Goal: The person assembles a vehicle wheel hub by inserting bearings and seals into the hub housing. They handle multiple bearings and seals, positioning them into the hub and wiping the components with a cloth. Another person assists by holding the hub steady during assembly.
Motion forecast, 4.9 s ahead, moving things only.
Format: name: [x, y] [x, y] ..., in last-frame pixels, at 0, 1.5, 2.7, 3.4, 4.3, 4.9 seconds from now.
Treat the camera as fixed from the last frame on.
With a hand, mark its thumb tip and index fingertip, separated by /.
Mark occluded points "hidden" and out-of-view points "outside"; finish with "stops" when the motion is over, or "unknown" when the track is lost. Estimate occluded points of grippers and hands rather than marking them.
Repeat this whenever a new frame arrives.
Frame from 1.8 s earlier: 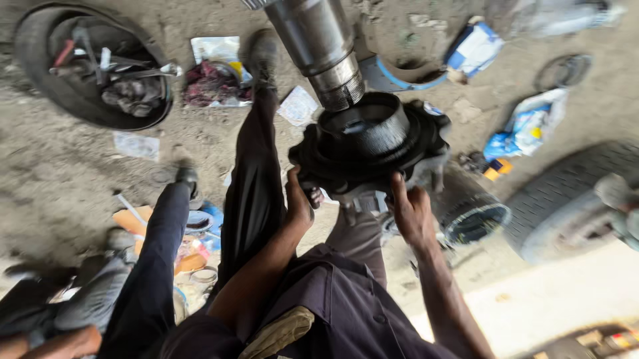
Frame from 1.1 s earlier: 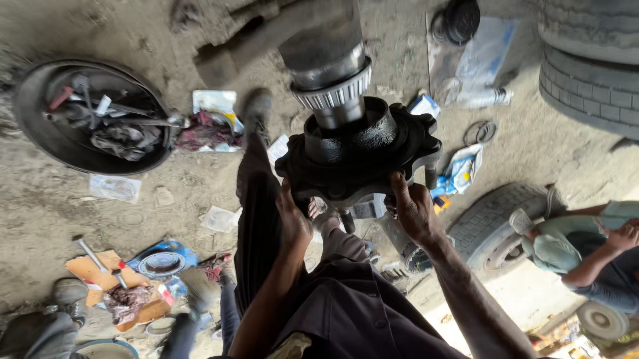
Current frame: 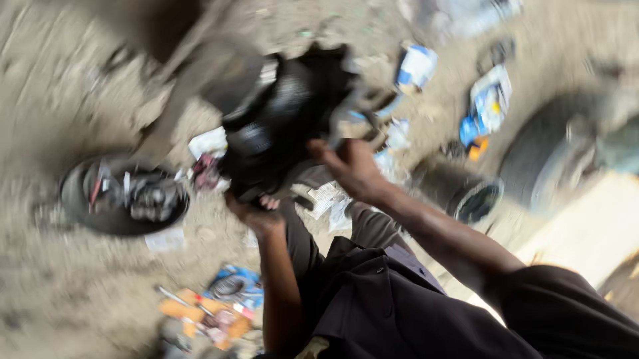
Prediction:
wheel hub with studs: [295, 125] [365, 164] hidden hidden hidden hidden
tapered roller bearing: hidden [414, 153] [414, 153] [414, 153] [412, 151] [429, 171]
clear plastic bearing wrapper: hidden hidden [404, 142] [407, 155] [409, 152] [410, 162]
blue-edged brake shoe: [381, 158] [381, 158] [381, 158] [376, 160] [377, 159] [395, 168]
left hand: [222, 192]/[254, 190] [373, 205]/[368, 207] [367, 166]/[373, 147] [363, 162]/[367, 148] [363, 162]/[366, 148] [399, 172]/[402, 152]
right hand: [313, 145]/[330, 167] [412, 260]/[405, 259] [413, 146]/[411, 147] [399, 158]/[398, 161] [391, 146]/[396, 146] [416, 167]/[417, 164]

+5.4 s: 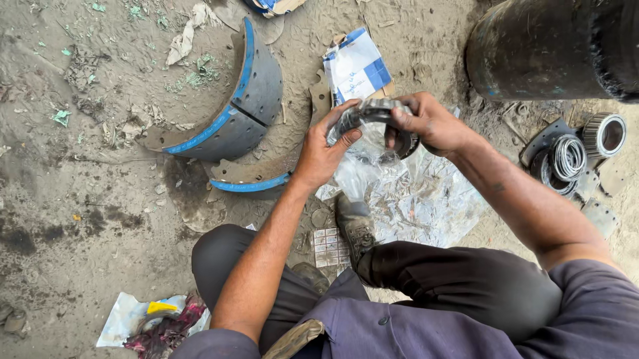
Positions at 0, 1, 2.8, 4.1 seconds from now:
tapered roller bearing: [384, 125] [531, 39] [540, 64] [317, 225]
clear plastic bearing wrapper: [357, 135] hidden hidden outside
blue-edged brake shoe: [237, 110] [237, 110] [259, 105] [261, 98]
right hand: [393, 114]/[383, 121] [555, 39]/[531, 46] [508, 48]/[502, 53] [349, 73]/[351, 58]

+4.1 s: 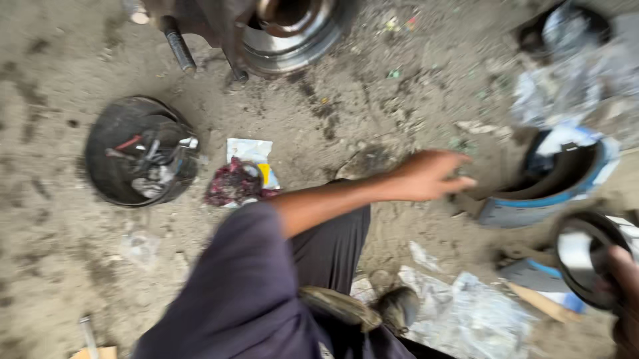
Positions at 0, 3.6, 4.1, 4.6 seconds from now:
tapered roller bearing: [589, 259] outside outside outside
right hand: [621, 248]/[625, 245] outside outside outside

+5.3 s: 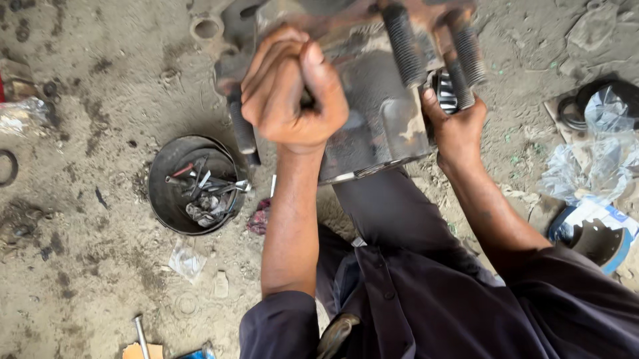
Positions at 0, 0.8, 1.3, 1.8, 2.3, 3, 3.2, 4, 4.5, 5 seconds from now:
wheel hub with studs: [361, 95] [369, 101] [373, 99] [376, 97] [375, 95] [374, 93] [374, 92] [370, 94] [351, 90] [352, 79]
tapered roller bearing: [445, 92] [469, 121] [467, 201] [409, 217] [385, 192] [380, 173] [384, 170] [380, 177] [380, 165] hidden
left hand: [301, 40]/[312, 62] [343, 22]/[330, 61] unknown
right hand: [427, 89]/[438, 83] [455, 120]/[453, 108] [489, 213]/[472, 186] [427, 235]/[424, 208] [387, 202]/[404, 165] [385, 167]/[421, 146] [393, 168]/[440, 152] [384, 167]/[418, 114] [413, 147]/[431, 97] [407, 135]/[426, 93]

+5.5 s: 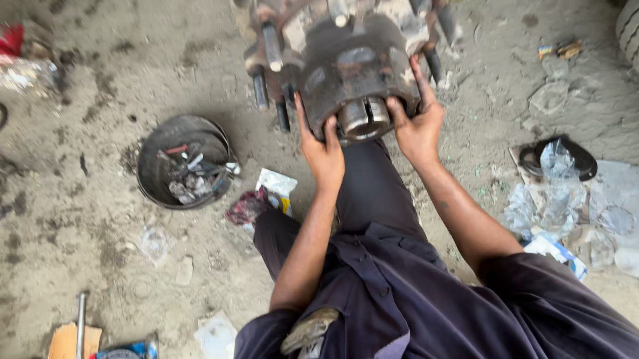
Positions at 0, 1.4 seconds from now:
wheel hub with studs: [349, 60] [343, 115]
left hand: [332, 118]/[297, 95] [345, 171]/[341, 157]
right hand: [387, 101]/[413, 60] [345, 251]/[343, 236]

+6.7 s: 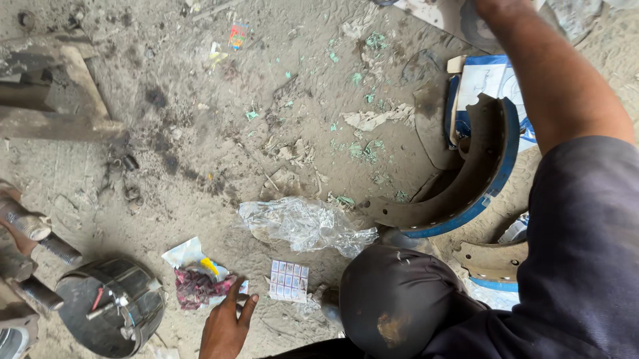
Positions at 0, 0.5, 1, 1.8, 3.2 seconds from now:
round metal spindle washer: hidden hidden [357, 90] outside outside
left hand: [254, 296]/[240, 278] [250, 304]/[234, 285] [255, 298]/[216, 268] outside outside

